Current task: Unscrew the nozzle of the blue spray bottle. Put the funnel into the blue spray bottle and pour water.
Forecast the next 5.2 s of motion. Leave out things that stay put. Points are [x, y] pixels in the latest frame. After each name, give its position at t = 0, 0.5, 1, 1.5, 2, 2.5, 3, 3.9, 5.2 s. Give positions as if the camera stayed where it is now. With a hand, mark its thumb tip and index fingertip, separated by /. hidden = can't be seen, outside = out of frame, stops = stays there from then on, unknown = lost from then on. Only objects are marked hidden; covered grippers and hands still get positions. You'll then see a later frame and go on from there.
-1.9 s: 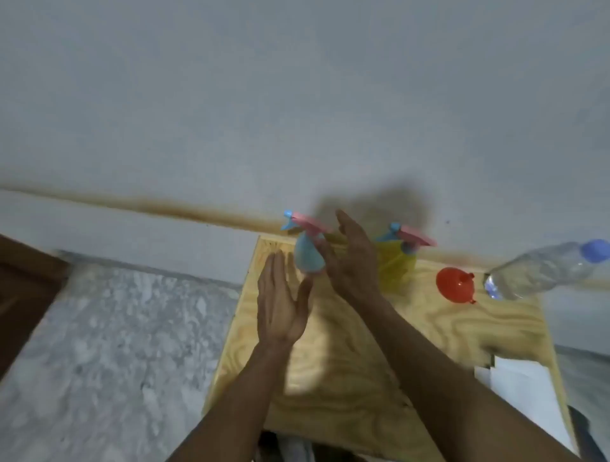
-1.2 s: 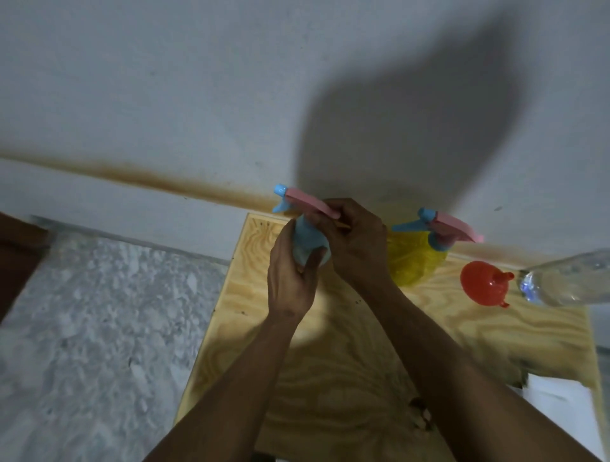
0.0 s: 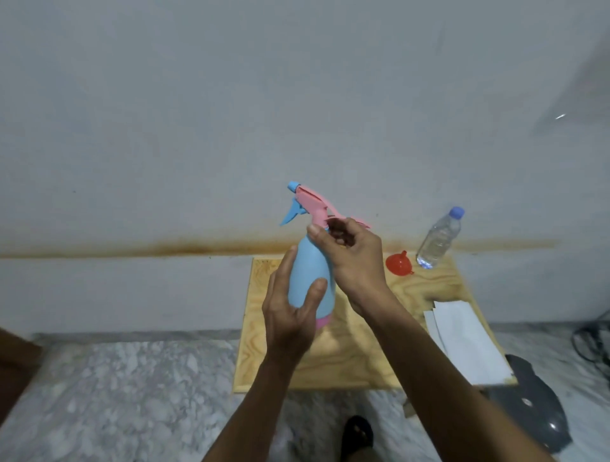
blue spray bottle body: [311, 278] [339, 290] [350, 289] [354, 275] [342, 276] [322, 283] [310, 309] [312, 315] [315, 327]
pink and blue spray nozzle with tube: [311, 202] [326, 211] [340, 217] [349, 195] [334, 205] [315, 211] [375, 182] [343, 306] [342, 314]
left hand: [319, 279]/[292, 247] [340, 286]/[314, 255] [349, 282]/[324, 256] [351, 268]/[329, 242] [343, 271]/[317, 245] [330, 284]/[299, 255] [315, 313]/[286, 280] [322, 318]/[297, 302] [325, 332]/[301, 320]
right hand: [312, 226]/[318, 224] [334, 234]/[338, 230] [344, 236]/[340, 231] [346, 223]/[338, 221] [334, 221]/[340, 221] [316, 230]/[320, 224] [365, 208]/[369, 208] [349, 312]/[350, 321] [357, 326]/[362, 325]

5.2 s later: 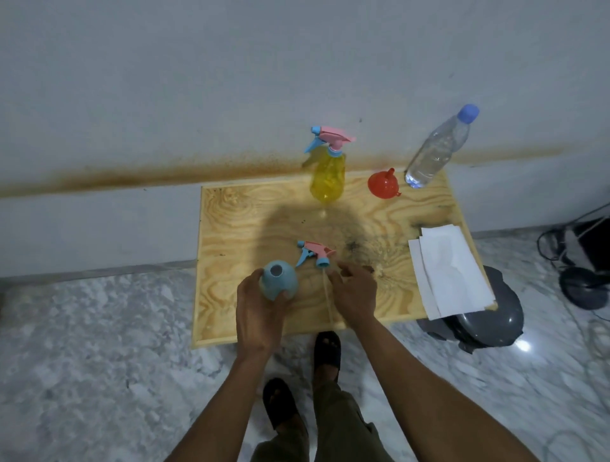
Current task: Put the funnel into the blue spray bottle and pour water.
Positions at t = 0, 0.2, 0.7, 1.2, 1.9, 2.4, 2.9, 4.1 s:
red funnel: [383, 184] [383, 184] [378, 183] [378, 185] [322, 203] [283, 246] [277, 262] [274, 263]
left hand: [291, 287]/[261, 270] [291, 288]/[262, 263] [287, 275]/[268, 263] [288, 275]/[269, 263] [292, 276]/[271, 261] [290, 282]/[265, 259] [288, 282]/[268, 262] [439, 181]/[418, 164]
right hand: [331, 269]/[337, 265] [349, 250]/[354, 245] [378, 176]/[395, 164] [369, 182]/[390, 171] [323, 205]/[341, 184] [275, 273]/[297, 239] [273, 290]/[291, 251] [476, 122]/[491, 112]

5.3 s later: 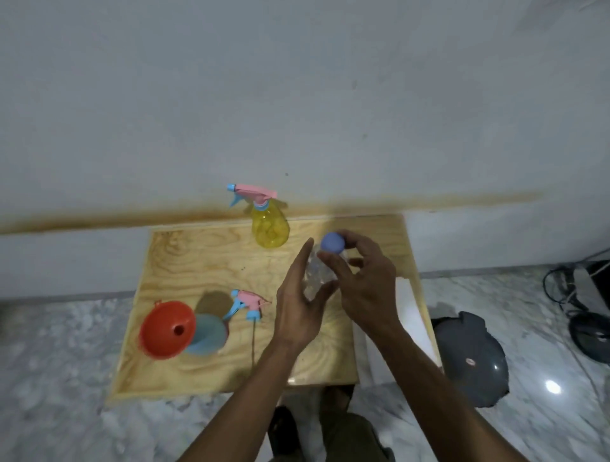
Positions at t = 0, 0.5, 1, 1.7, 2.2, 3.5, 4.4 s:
clear plastic water bottle: [321, 270] [283, 331] [287, 328] [289, 331] stops
blue water bottle cap: [333, 243] [282, 321] [285, 326] [286, 329] [287, 328] [337, 336] hidden
left hand: [335, 282]/[308, 242] [289, 345]/[274, 308] [293, 349]/[274, 308] [297, 349]/[274, 308] [297, 350]/[276, 309] [298, 349]/[272, 311] [301, 358]/[267, 308]
right hand: [323, 253]/[335, 235] [276, 331]/[284, 307] [280, 333]/[290, 315] [274, 337]/[288, 310] [277, 332]/[293, 315] [332, 337]/[336, 325] [283, 353]/[297, 316]

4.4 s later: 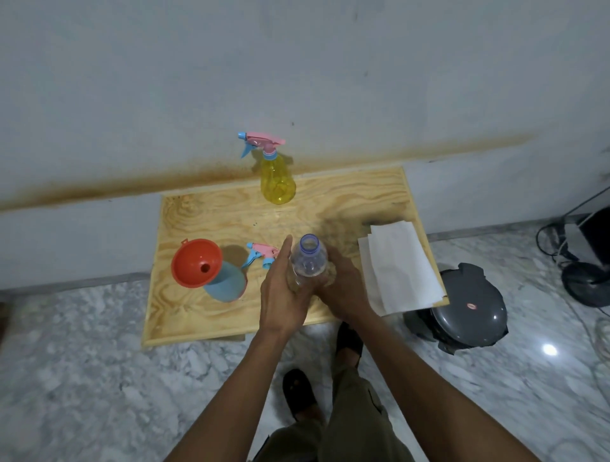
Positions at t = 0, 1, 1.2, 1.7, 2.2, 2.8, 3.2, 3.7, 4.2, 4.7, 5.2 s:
clear plastic water bottle: [310, 264] [278, 234] [268, 218] [242, 232] [252, 260] [255, 247] [254, 248] [253, 248] [256, 246] [253, 248] [272, 246]
left hand: [321, 277]/[287, 238] [218, 264]/[170, 249] [218, 264]/[174, 250] [219, 267]/[169, 246] [218, 272]/[172, 246] [216, 275]/[175, 244] [215, 276]/[174, 244] [212, 276]/[175, 244] [212, 276]/[175, 244] [212, 276]/[174, 244] [217, 278]/[174, 244]
right hand: [303, 280]/[313, 248] [260, 247]/[277, 200] [245, 231]/[272, 181] [223, 238]/[238, 181] [235, 277]/[230, 222] [247, 269]/[232, 220] [248, 270]/[229, 222] [250, 271]/[228, 222] [252, 268]/[229, 220] [248, 271]/[230, 220] [251, 250]/[278, 198]

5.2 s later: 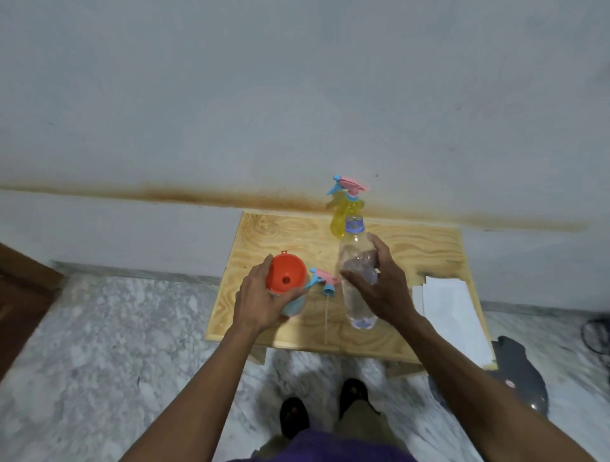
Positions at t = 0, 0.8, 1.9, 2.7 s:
red funnel: [286, 273] [287, 274] [324, 252] [363, 292]
clear plastic water bottle: [358, 273] [396, 282] [400, 283] [406, 278]
left hand: [308, 290]/[270, 254] [306, 290]/[270, 254] [347, 273]/[304, 232] [382, 294]/[353, 283]
right hand: [341, 272]/[369, 235] [380, 281]/[415, 265] [385, 285]/[418, 267] [393, 286]/[417, 267]

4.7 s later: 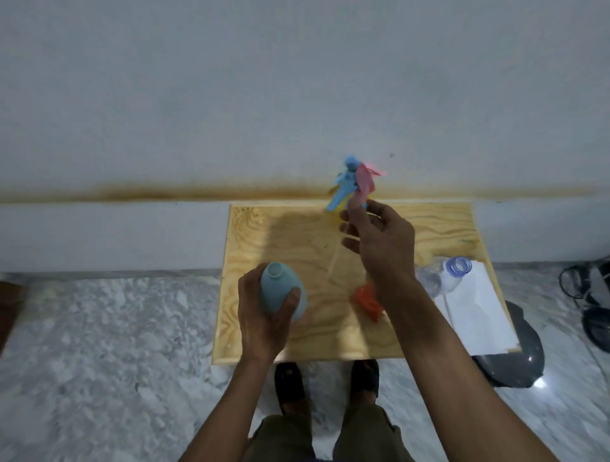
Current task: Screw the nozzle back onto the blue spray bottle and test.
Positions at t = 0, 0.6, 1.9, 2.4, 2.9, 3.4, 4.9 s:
blue spray bottle body: [282, 291] [289, 238] [289, 228] [297, 225] [297, 207] [295, 198] [292, 182]
pink and blue spray nozzle with tube: [360, 178] outside [267, 136] [279, 129] [310, 110] [316, 98] [304, 91]
left hand: [294, 288]/[267, 264] [303, 230]/[266, 195] [306, 213]/[271, 181] [314, 207]/[280, 180] [317, 192]/[279, 160] [312, 178]/[278, 148] [300, 154]/[273, 127]
right hand: [352, 199]/[350, 205] [387, 65]/[390, 42] [296, 170]/[292, 153] [302, 169]/[298, 152] [296, 158]/[307, 145] [293, 136]/[296, 121] [294, 126]/[286, 123]

